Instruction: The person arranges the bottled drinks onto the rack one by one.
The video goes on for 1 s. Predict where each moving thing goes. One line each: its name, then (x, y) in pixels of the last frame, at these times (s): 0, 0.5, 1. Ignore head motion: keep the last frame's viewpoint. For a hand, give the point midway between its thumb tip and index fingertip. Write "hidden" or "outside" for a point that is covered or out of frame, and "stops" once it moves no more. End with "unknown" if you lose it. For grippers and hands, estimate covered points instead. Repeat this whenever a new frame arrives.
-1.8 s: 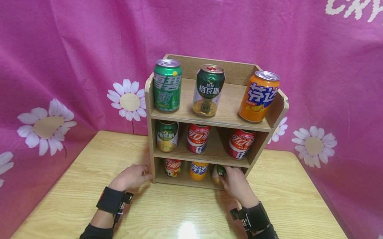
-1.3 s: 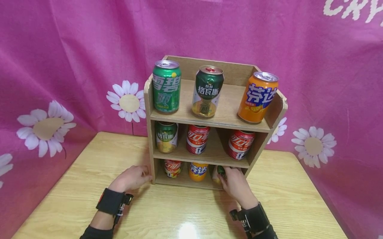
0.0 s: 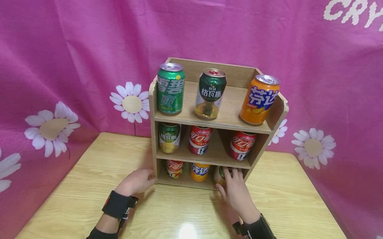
left hand: (159, 176) (153, 193) (149, 166)
right hand: (220, 171) (234, 194) (260, 183)

